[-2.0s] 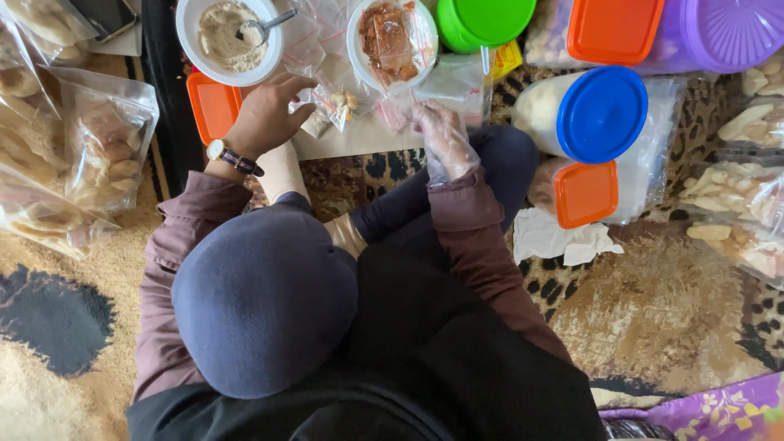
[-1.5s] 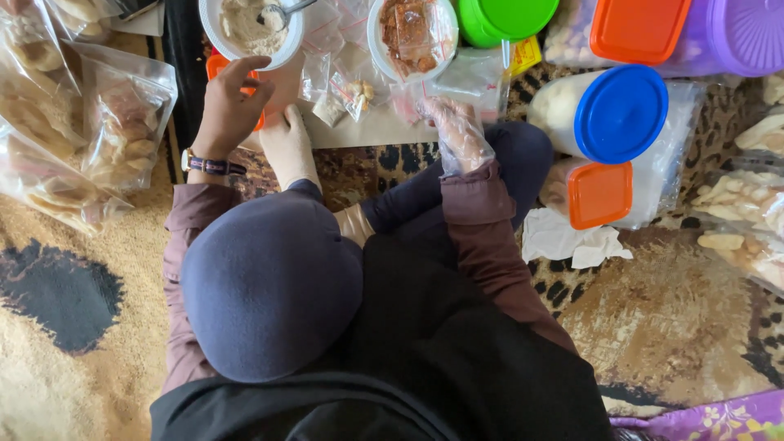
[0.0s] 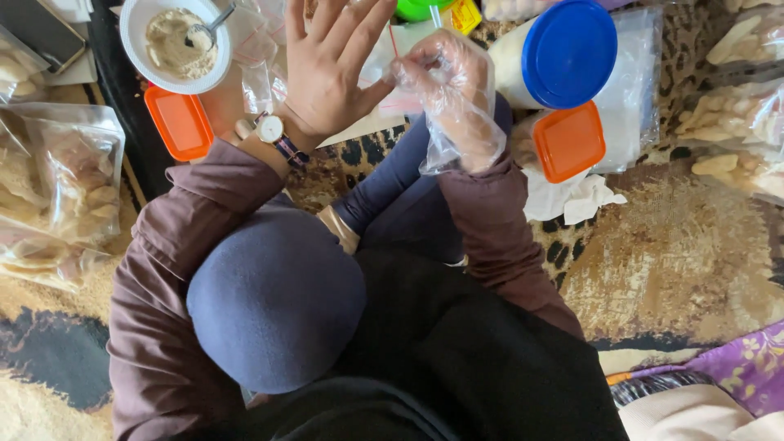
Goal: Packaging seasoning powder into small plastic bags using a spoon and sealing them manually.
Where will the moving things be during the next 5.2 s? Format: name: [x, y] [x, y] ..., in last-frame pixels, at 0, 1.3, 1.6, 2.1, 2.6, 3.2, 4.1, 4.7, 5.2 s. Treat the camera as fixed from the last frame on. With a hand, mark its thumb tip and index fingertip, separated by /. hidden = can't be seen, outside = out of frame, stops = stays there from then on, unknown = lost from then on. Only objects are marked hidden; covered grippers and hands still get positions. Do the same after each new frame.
small clear zip bag with red seal: [398, 76] [344, 60] [348, 66] [338, 49] [338, 59] [337, 63] [346, 66] [355, 86] [355, 99]
left hand: [406, 54]/outside [347, 73]/[345, 82] [352, 82]/[346, 91] [342, 79]/[331, 87] [344, 83]/[325, 92] [341, 86]/[332, 90] [341, 94]/[324, 99] [356, 101]/[336, 109] [375, 139]/[368, 70]
right hand: [395, 60]/[406, 67] [334, 89]/[338, 70] [340, 92]/[344, 76] [340, 92]/[336, 55] [344, 87]/[341, 63] [333, 94]/[339, 67] [347, 80]/[343, 70] [349, 115]/[348, 100] [359, 118]/[360, 114]

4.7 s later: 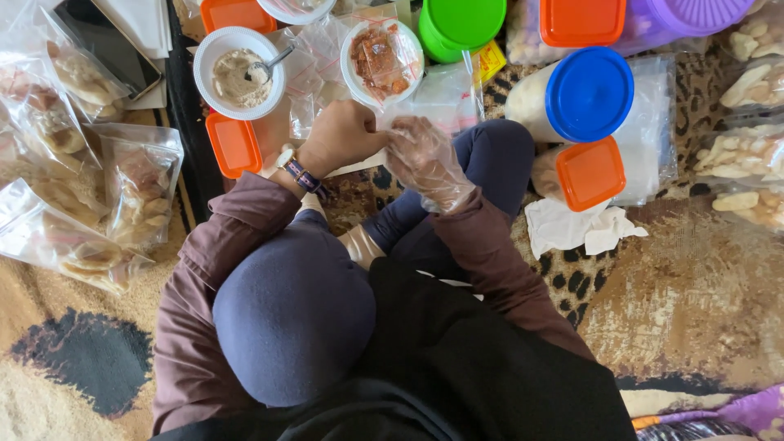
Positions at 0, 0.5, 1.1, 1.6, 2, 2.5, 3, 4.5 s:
small clear zip bag with red seal: [390, 123] [391, 133] [400, 130] [388, 127] [387, 136] [388, 121] [365, 102] [396, 116]
left hand: [388, 136]/[369, 142] [405, 169]/[402, 109] [409, 152]/[407, 113] [408, 137]/[403, 97] [395, 140]/[411, 111] [414, 132]/[414, 103] [381, 114]/[381, 77] [413, 136]/[412, 110]
right hand: [384, 147]/[384, 134] [393, 150]/[394, 147] [422, 142]/[428, 119] [393, 150]/[396, 110] [400, 151]/[395, 125] [403, 142]/[404, 126] [388, 112]/[383, 98] [413, 105]/[423, 102]

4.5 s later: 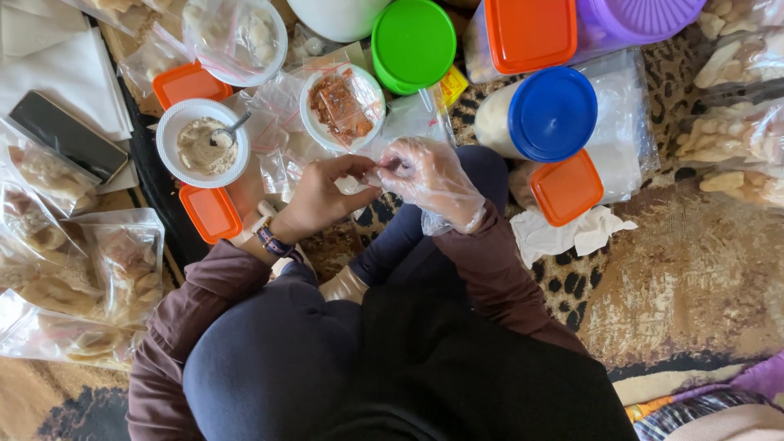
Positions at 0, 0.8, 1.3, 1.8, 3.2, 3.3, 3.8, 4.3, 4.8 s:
small clear zip bag with red seal: [360, 179] [350, 170] [350, 167] [362, 164] [348, 112] [350, 107] [347, 82] [393, 64] [400, 63]
round green lid: [415, 42] [414, 41] [423, 32] [539, 31] stops
white plastic spoon: hidden hidden hidden [417, 66] [445, 71] [446, 71] [431, 68] [445, 61] [444, 67]
left hand: [381, 193]/[376, 167] [360, 176]/[356, 154] [358, 176]/[353, 151] [358, 171]/[349, 148] [364, 117]/[352, 94] [365, 114]/[355, 92] [362, 85]/[356, 61] [400, 70]/[394, 43] [404, 69]/[403, 43]
right hand: [374, 170]/[383, 165] [400, 106]/[410, 74] [426, 55]/[418, 57] [560, 54]/[547, 65] [458, 64]/[447, 68] [454, 66]/[449, 72] [465, 69]/[458, 75] [488, 60]/[470, 62] [481, 60]/[466, 65]

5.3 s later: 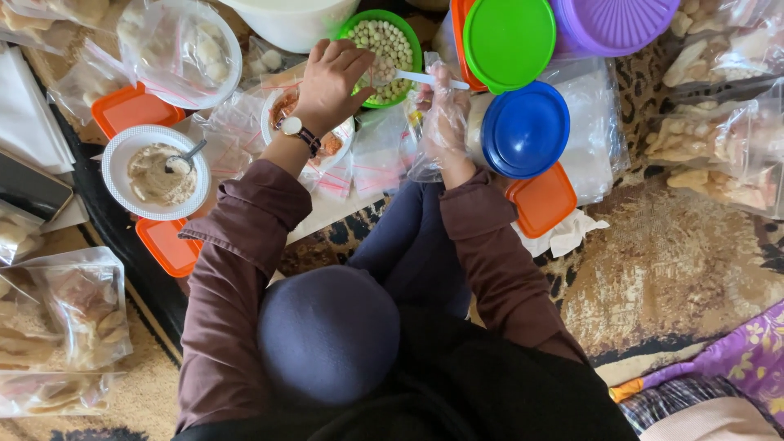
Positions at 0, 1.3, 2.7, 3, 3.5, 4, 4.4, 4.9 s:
small clear zip bag with red seal: [371, 76] [377, 62] [136, 269] [213, 265] [359, 158] [344, 92] [328, 102] [328, 100]
white plastic spoon: [413, 76] [420, 32] [401, 78] [401, 78] [401, 78] [401, 78] [415, 66] [411, 73]
left hand: [372, 87]/[373, 56] [394, 66]/[380, 35] [151, 263]/[98, 240] [242, 251]/[198, 226] [374, 150]/[359, 116] [369, 102]/[335, 59] [353, 102]/[322, 67] [346, 99]/[329, 69]
right hand: [441, 67]/[428, 69] [431, 17]/[431, 9] [442, 161]/[438, 137] [444, 177]/[449, 185] [380, 176]/[391, 169] [404, 150]/[391, 145] [447, 89]/[440, 75] [438, 75]/[425, 78]

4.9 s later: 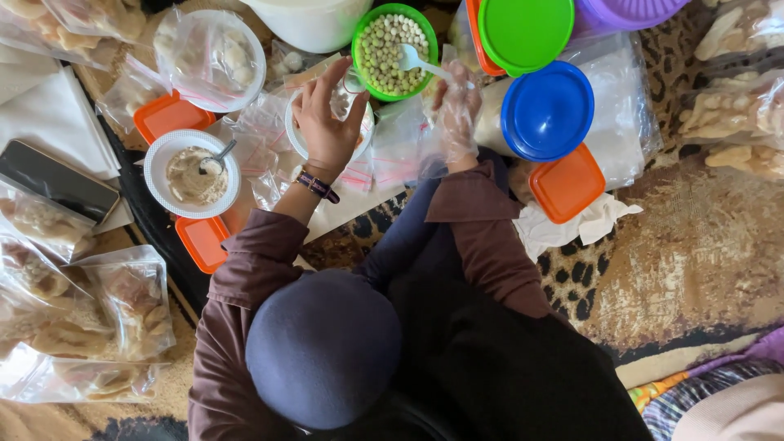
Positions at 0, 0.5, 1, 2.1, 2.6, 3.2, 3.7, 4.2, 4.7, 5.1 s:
small clear zip bag with red seal: [348, 94] [346, 90] [373, 71] [395, 58] [325, 87] [194, 279] [225, 305] [184, 324] [180, 348] [172, 364]
white plastic spoon: [428, 66] [419, 75] [438, 65] [418, 32] [419, 76] [379, 88] hidden hidden hidden hidden
left hand: [365, 93]/[348, 64] [365, 89]/[347, 66] [384, 77]/[373, 50] [410, 58]/[393, 26] [341, 97]/[320, 65] [160, 281]/[178, 230] [203, 296]/[216, 277] [190, 320]/[169, 304] [161, 340]/[153, 332] [146, 358]/[143, 348]
right hand: [454, 64]/[441, 69] [454, 75]/[444, 78] [498, 72]/[480, 72] [433, 27]/[434, 20] [440, 80]/[432, 69] [395, 141]/[416, 71] [253, 305]/[238, 264] [186, 337]/[194, 309] [174, 355]/[189, 327] [177, 363]/[187, 337]

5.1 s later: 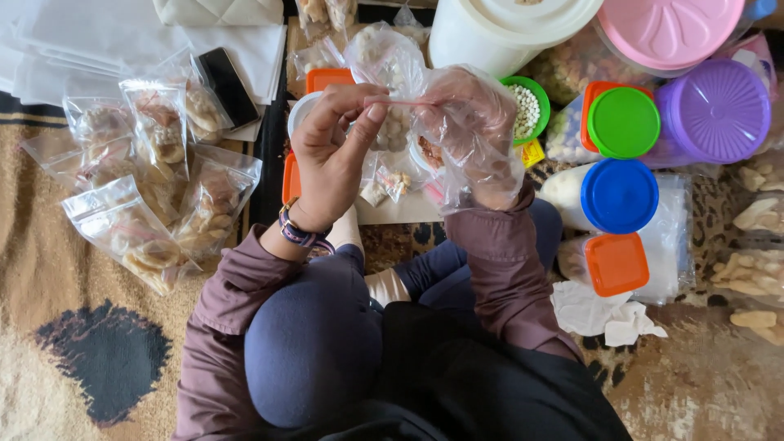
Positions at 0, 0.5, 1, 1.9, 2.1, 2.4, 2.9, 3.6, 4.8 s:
small clear zip bag with red seal: [394, 121] [420, 127] [436, 138] [444, 151] [444, 155] [448, 157] [428, 145] [455, 171] [456, 175]
left hand: [379, 110]/[382, 102] [402, 119]/[403, 112] [421, 128]/[419, 126] [436, 140]/[434, 138] [435, 136]/[433, 135] [437, 139]/[433, 136] [413, 126]/[412, 128] [442, 155]/[436, 154] [451, 164]/[446, 165]
right hand: [421, 105]/[422, 103] [443, 115]/[444, 112] [453, 124]/[460, 123] [456, 138]/[459, 131] [454, 140]/[461, 135] [452, 142]/[459, 140] [438, 136]/[459, 131] [470, 162]/[472, 160] [471, 164]/[473, 161]

